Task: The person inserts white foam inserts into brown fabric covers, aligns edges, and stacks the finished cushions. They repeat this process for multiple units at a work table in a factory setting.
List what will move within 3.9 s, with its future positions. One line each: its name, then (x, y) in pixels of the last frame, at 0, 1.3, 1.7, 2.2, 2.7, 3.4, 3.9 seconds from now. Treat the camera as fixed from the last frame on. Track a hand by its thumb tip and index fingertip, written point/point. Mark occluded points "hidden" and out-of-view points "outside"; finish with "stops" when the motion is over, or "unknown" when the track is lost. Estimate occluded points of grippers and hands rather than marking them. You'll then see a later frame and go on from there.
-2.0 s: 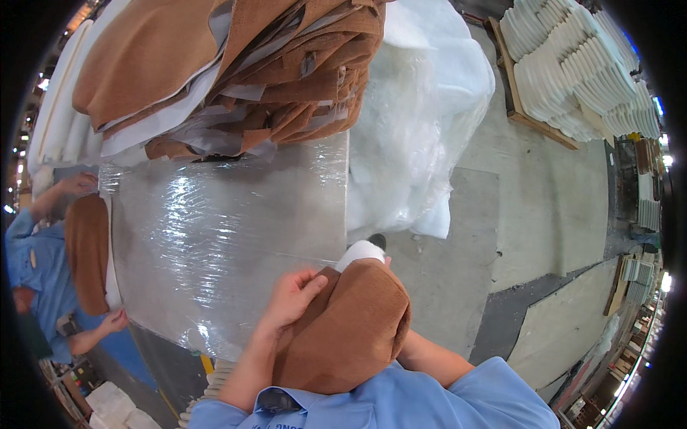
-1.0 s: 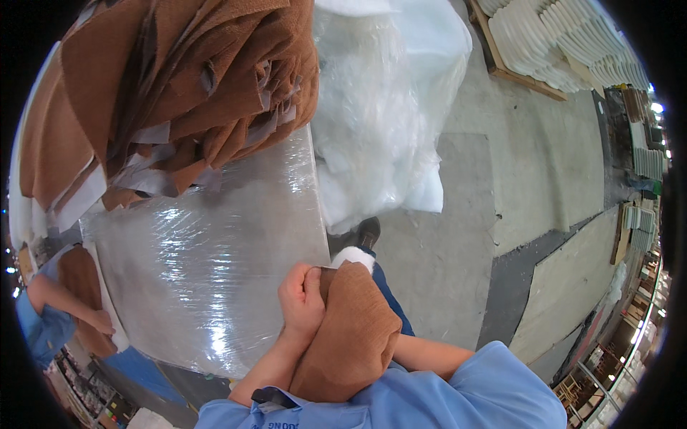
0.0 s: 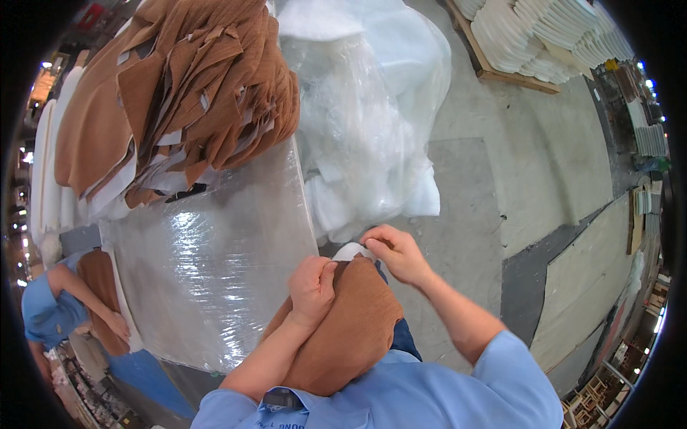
brown fabric-covered foam cushion: (343, 325) (361, 327) (357, 321) (363, 327) (338, 323) (309, 351) (316, 347)
left hand: (333, 262)/(329, 266) (367, 259)/(360, 263) (362, 252)/(355, 264) (373, 260)/(359, 274) (357, 255)/(353, 268) (301, 310)/(294, 310) (295, 290)/(289, 292)
right hand: (368, 245)/(365, 242) (382, 254)/(389, 259) (374, 250)/(377, 258) (379, 256)/(385, 265) (364, 250)/(368, 261) (321, 300)/(330, 288) (311, 291)/(315, 283)

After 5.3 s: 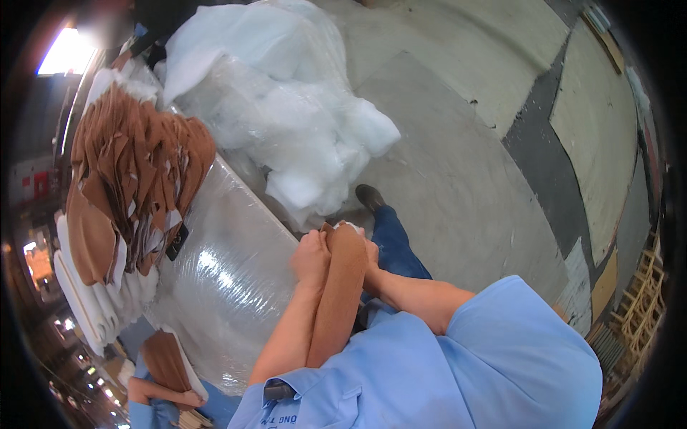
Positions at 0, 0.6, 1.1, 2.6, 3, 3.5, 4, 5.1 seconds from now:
brown fabric-covered foam cushion: (338, 292) (356, 295) (375, 291) (362, 300) (367, 299) (364, 301) (372, 306) (349, 306)
left hand: (325, 233)/(320, 240) (340, 235)/(335, 242) (356, 232)/(351, 241) (350, 239)/(351, 251) (349, 236)/(349, 249) (348, 237)/(344, 248) (352, 239)/(349, 248) (339, 245)/(338, 252)
right hand: (354, 227)/(345, 243) (361, 249)/(351, 262) (369, 256)/(362, 263) (358, 233)/(361, 238) (353, 232)/(357, 241) (353, 236)/(360, 241) (358, 254)/(361, 255) (349, 243)/(351, 251)

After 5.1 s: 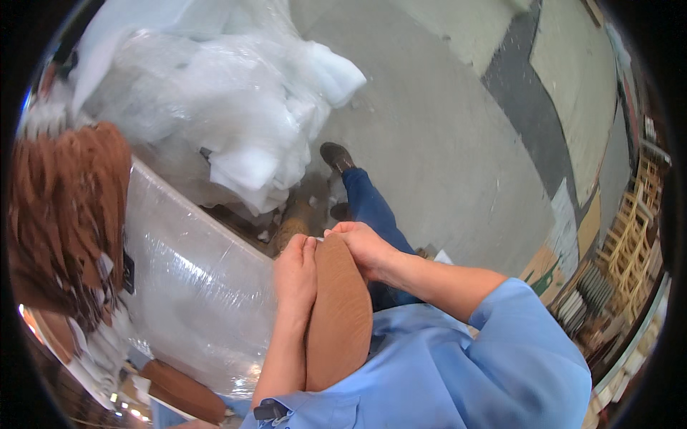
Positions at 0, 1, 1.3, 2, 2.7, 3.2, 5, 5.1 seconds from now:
brown fabric-covered foam cushion: (339, 313) (328, 319) (315, 313) (311, 324) (326, 334) (334, 321) (322, 292) (320, 291)
left hand: (310, 238)/(310, 246) (261, 233)/(273, 202) (195, 224)/(235, 165) (259, 238)/(276, 200) (287, 314)/(285, 318) (267, 302)/(270, 306) (294, 288)/(291, 283) (286, 285)/(287, 289)
right hand: (323, 231)/(327, 241) (292, 251)/(311, 275) (342, 210)/(303, 192) (329, 275)/(291, 255) (249, 263)/(269, 264) (259, 276)/(260, 265) (321, 271)/(304, 265) (323, 250)/(309, 246)

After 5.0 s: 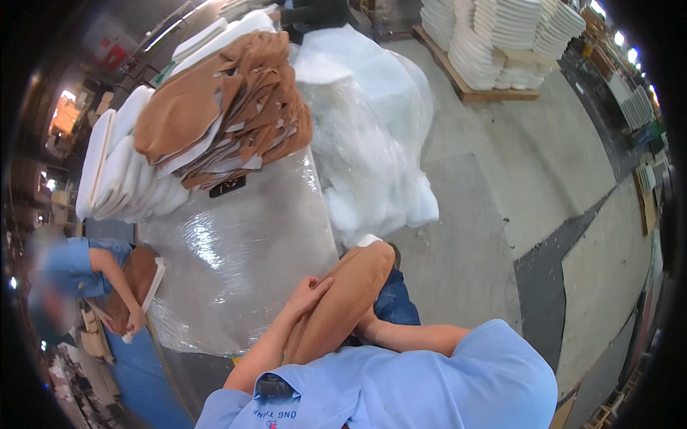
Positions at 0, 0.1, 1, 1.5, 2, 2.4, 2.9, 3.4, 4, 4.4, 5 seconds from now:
brown fabric-covered foam cushion: (338, 300) (336, 300) (352, 293) (356, 297) (359, 303) (360, 301) (354, 307) (339, 292) (347, 288) (350, 290) (343, 292)
left hand: (332, 279)/(323, 283) (324, 278)/(316, 285) (343, 237)/(337, 249) (353, 240)/(343, 250) (332, 273)/(325, 279) (332, 267)/(326, 272) (335, 265)/(326, 273) (341, 237)/(344, 237) (377, 244)/(379, 247) (378, 247)/(375, 251) (379, 261)/(370, 259)
right hand: (349, 286)/(338, 281) (360, 276)/(351, 272) (381, 253)/(366, 254) (374, 264)/(355, 268) (378, 275)/(360, 280) (383, 271)/(363, 276) (401, 260)/(374, 260) (379, 255)/(368, 257) (375, 264)/(373, 259) (381, 257)/(380, 259) (388, 255)/(381, 257)

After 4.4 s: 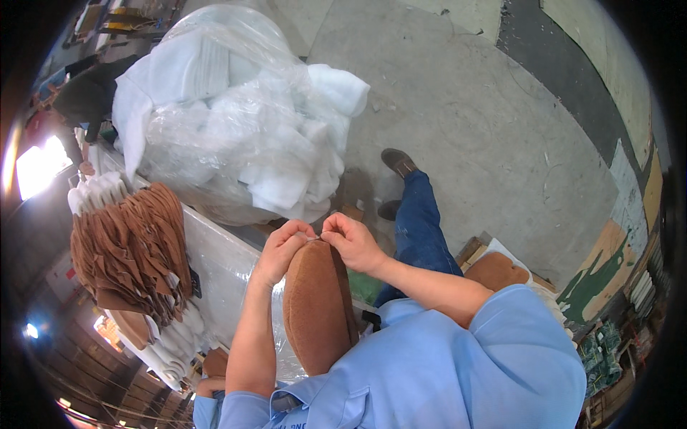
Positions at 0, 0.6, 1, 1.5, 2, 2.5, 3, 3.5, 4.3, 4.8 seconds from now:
brown fabric-covered foam cushion: (319, 305) (319, 306) (324, 299) (351, 284) (375, 278) (369, 293) (367, 294) (345, 303) (353, 312) (350, 302)
left hand: (306, 236)/(311, 237) (324, 242)/(319, 242) (337, 233)/(330, 235) (343, 216)/(347, 224) (336, 219)/(341, 228) (328, 239)/(333, 245) (330, 240)/(334, 247) (321, 246)/(326, 255) (317, 309)/(316, 305) (317, 312)/(325, 310)
right hand: (323, 235)/(326, 235) (330, 221)/(328, 227) (343, 212)/(331, 228) (348, 193)/(347, 211) (343, 199)/(350, 208) (342, 219)/(349, 228) (340, 222)/(351, 231) (332, 232)/(340, 241) (297, 238)/(316, 246) (302, 284)/(306, 266)

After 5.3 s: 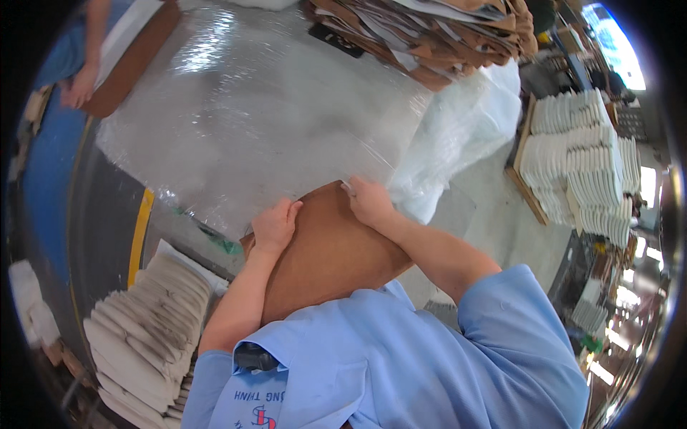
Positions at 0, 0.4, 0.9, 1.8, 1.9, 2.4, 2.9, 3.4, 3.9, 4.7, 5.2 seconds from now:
brown fabric-covered foam cushion: (327, 252) (322, 262) (305, 270) (304, 178) (326, 201) (335, 235) (344, 225) (350, 227) (354, 225) (343, 226) (351, 199)
left hand: (300, 204)/(289, 214) (274, 227)/(263, 235) (232, 293)/(243, 282) (318, 160)/(331, 157) (344, 189)/(355, 190) (329, 203)/(325, 198) (320, 182)/(313, 189) (325, 183)/(316, 189) (367, 164)/(351, 173) (324, 215)/(312, 214) (323, 170)/(316, 171)
right hand: (346, 187)/(354, 189) (343, 193)/(355, 195) (383, 284)/(356, 255) (392, 239)/(405, 188) (397, 214)/(403, 183) (362, 227)/(355, 219) (377, 208)/(361, 210) unknown

